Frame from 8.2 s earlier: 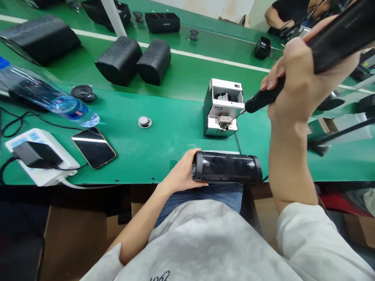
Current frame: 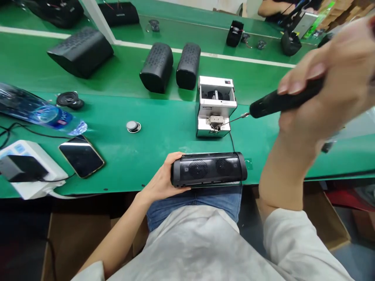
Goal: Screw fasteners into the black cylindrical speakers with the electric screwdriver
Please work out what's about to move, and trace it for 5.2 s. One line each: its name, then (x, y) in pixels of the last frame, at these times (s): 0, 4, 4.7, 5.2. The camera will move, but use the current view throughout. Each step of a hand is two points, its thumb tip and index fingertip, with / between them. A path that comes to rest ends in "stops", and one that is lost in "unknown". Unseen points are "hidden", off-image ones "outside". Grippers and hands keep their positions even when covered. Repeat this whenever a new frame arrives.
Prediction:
black electric screwdriver: (311, 88) (270, 109) (271, 121) (297, 49)
right hand: (356, 24)/(342, 48) (251, 101)/(268, 99) (243, 123)/(261, 110) (279, 16)/(297, 27)

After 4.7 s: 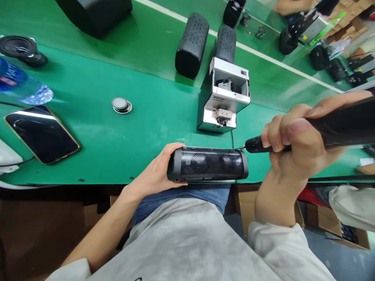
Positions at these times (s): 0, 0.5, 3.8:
black electric screwdriver: (328, 130) outside (344, 73)

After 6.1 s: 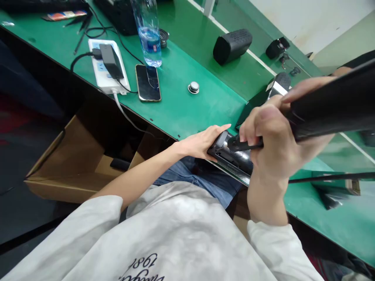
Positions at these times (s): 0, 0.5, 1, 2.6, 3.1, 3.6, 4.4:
black electric screwdriver: (308, 116) outside outside (346, 163) (367, 161) outside outside

